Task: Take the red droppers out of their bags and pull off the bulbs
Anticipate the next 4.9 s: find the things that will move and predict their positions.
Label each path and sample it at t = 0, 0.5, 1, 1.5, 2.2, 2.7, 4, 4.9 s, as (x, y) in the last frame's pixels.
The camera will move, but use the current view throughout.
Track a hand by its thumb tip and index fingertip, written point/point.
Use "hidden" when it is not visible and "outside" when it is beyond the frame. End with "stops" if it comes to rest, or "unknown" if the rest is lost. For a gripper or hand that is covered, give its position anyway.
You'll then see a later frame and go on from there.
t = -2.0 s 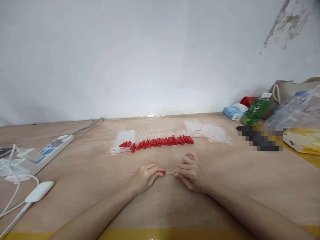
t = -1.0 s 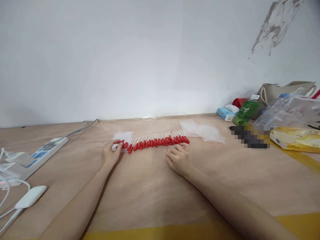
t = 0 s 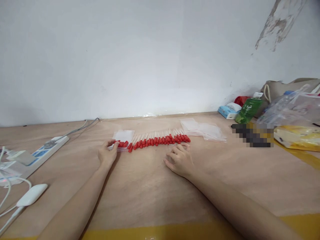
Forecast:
red rubber bulb: hidden hidden hidden (148, 141) (160, 162) (159, 167) (135, 144) (125, 143)
clear glass dropper tube: hidden hidden hidden (152, 135) (171, 162) (170, 168) (184, 147) hidden
left hand: (118, 142)/(116, 141) (115, 141)/(114, 142) (154, 142)/(155, 138) (154, 138)/(155, 137) (153, 165)/(160, 161) (159, 169)/(160, 167) (133, 147)/(136, 142) (125, 143)/(124, 141)
right hand: (166, 158)/(168, 157) (169, 154)/(170, 154) (181, 152)/(181, 154) (182, 153)/(181, 154) (171, 164)/(168, 159) (169, 167)/(168, 167) (188, 150)/(184, 147) (178, 157)/(179, 152)

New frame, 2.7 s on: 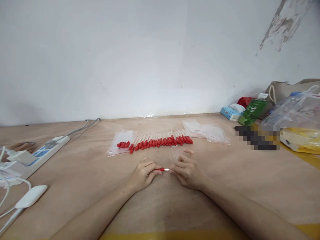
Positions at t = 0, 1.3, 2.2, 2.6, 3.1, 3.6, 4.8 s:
red rubber bulb: (161, 169) (136, 145) (126, 144) (125, 144) hidden hidden hidden
clear glass dropper tube: (172, 170) (186, 148) hidden hidden hidden hidden hidden
red rubber bulb: (131, 147) (131, 147) (131, 147) (131, 147) (131, 147) (130, 146) (166, 167)
clear glass dropper tube: hidden hidden hidden hidden hidden (136, 139) (176, 167)
left hand: (160, 172)/(162, 169) (134, 148)/(137, 143) (126, 144)/(125, 142) (128, 146)/(127, 143) (130, 148)/(128, 148) (129, 147)/(128, 149) (159, 170)/(164, 169)
right hand: (172, 169)/(170, 170) (190, 151)/(186, 149) (180, 159)/(181, 154) (182, 159)/(180, 151) (184, 158)/(180, 151) (183, 158)/(181, 152) (174, 168)/(172, 164)

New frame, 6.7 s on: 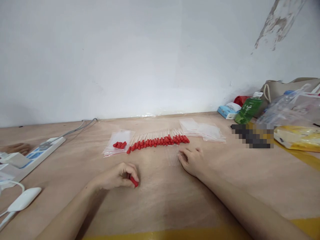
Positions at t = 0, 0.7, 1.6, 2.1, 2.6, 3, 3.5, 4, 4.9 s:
red rubber bulb: (133, 179) (122, 138) hidden hidden hidden hidden hidden hidden hidden
red rubber bulb: (136, 184) (122, 143) hidden hidden hidden hidden hidden hidden hidden
red rubber bulb: (129, 151) (129, 151) (128, 150) (138, 149) (157, 168) (157, 172) (157, 173) (138, 147) (116, 142)
clear glass dropper tube: (133, 140) (133, 140) (133, 139) (149, 143) (169, 167) (168, 171) (168, 173) (180, 148) (181, 155)
left hand: (135, 184)/(138, 183) (125, 138)/(123, 140) (130, 151)/(127, 150) (135, 153)/(134, 152) (156, 169)/(157, 165) (158, 171)/(158, 170) (156, 171)/(156, 173) (136, 152)/(139, 148) (116, 142)/(114, 141)
right hand: (180, 154)/(179, 153) (180, 155)/(178, 151) (182, 153)/(180, 150) (182, 152)/(187, 138) (169, 166)/(165, 164) (169, 170)/(166, 171) (169, 171)/(165, 172) (185, 152)/(180, 148) (185, 153)/(182, 152)

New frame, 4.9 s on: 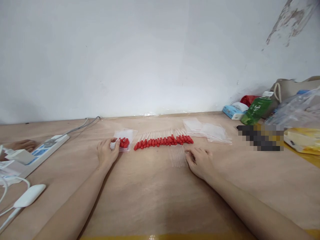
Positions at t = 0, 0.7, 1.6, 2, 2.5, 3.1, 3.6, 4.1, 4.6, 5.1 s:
red rubber bulb: (139, 145) (139, 144) (159, 166) (162, 171) (161, 169) (142, 146) (124, 138) (124, 140) hidden hidden
clear glass dropper tube: hidden (141, 135) (174, 167) (172, 171) (172, 169) (177, 153) (171, 161) hidden hidden hidden
left hand: (118, 141)/(117, 140) (144, 144)/(143, 141) (149, 171)/(157, 169) (162, 175)/(166, 169) (161, 169)/(164, 170) (143, 149)/(144, 142) (126, 140)/(124, 140) (152, 161)/(148, 153) (172, 166)/(166, 156) (150, 145)/(148, 141)
right hand: (189, 154)/(186, 152) (186, 154)/(186, 150) (177, 169)/(174, 155) (173, 171)/(170, 170) (175, 169)/(173, 170) (178, 155)/(175, 155) (169, 169)/(169, 157) (171, 169)/(170, 158) (185, 152)/(184, 151) (186, 152)/(186, 152)

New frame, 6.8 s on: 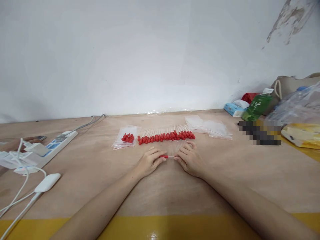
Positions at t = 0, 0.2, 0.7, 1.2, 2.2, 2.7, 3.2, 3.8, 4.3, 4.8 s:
red rubber bulb: (164, 157) (164, 158) (164, 159) (153, 146) (133, 137) hidden hidden hidden hidden hidden
clear glass dropper tube: (174, 157) (175, 158) (174, 159) (179, 144) (169, 150) (169, 150) hidden hidden hidden hidden
red rubber bulb: hidden hidden hidden hidden (139, 140) (139, 135) (160, 149) (160, 156) (159, 156) (136, 134)
clear glass dropper tube: hidden hidden hidden hidden hidden (145, 128) (172, 149) (169, 156) (168, 156) (174, 143)
left hand: (165, 159)/(168, 154) (164, 158)/(165, 160) (163, 158)/(164, 163) (150, 147)/(154, 142) (141, 141)/(140, 140) (139, 138)/(139, 137) (156, 151)/(158, 149) (159, 155)/(159, 159) (157, 154)/(156, 159) (136, 137)/(138, 133)
right hand: (176, 156)/(176, 158) (177, 157)/(176, 159) (177, 158)/(180, 163) (184, 147)/(181, 146) (168, 157)/(171, 148) (172, 151)/(174, 143) (173, 150)/(170, 146) (172, 155)/(173, 158) (172, 155)/(171, 156) (176, 145)/(173, 143)

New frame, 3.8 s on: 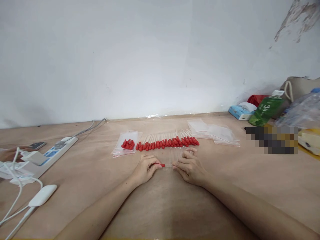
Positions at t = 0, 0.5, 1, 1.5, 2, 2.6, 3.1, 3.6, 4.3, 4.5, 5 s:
red rubber bulb: (162, 165) (161, 165) (137, 141) (130, 143) hidden hidden hidden hidden hidden hidden hidden
clear glass dropper tube: (173, 166) (171, 166) (177, 152) (172, 156) hidden hidden hidden hidden hidden hidden hidden
red rubber bulb: hidden hidden hidden (140, 147) (140, 148) (149, 150) (165, 164) (165, 169) (130, 140) hidden hidden
clear glass dropper tube: hidden hidden hidden (143, 138) (144, 138) (158, 142) (176, 164) (175, 170) (169, 150) (166, 154) (168, 159)
clear glass dropper tube: hidden hidden hidden hidden hidden (194, 157) (202, 158) (202, 158) (202, 158) (202, 158) hidden
left hand: (161, 164)/(161, 168) (159, 164)/(158, 169) (137, 144)/(139, 139) (136, 145)/(135, 144) (142, 150)/(141, 147) (146, 154)/(148, 152) (161, 167)/(164, 165) (164, 167)/(164, 171) (132, 143)/(133, 139) (136, 146)/(137, 144) (138, 147)/(138, 142)
right hand: (175, 165)/(176, 168) (175, 165)/(174, 166) (180, 154)/(176, 152) (173, 159)/(174, 157) (171, 164)/(175, 156) (195, 145)/(191, 142) (174, 165)/(170, 161) (174, 169)/(172, 169) (170, 152)/(169, 155) (165, 157)/(166, 158) (211, 153)/(220, 150)

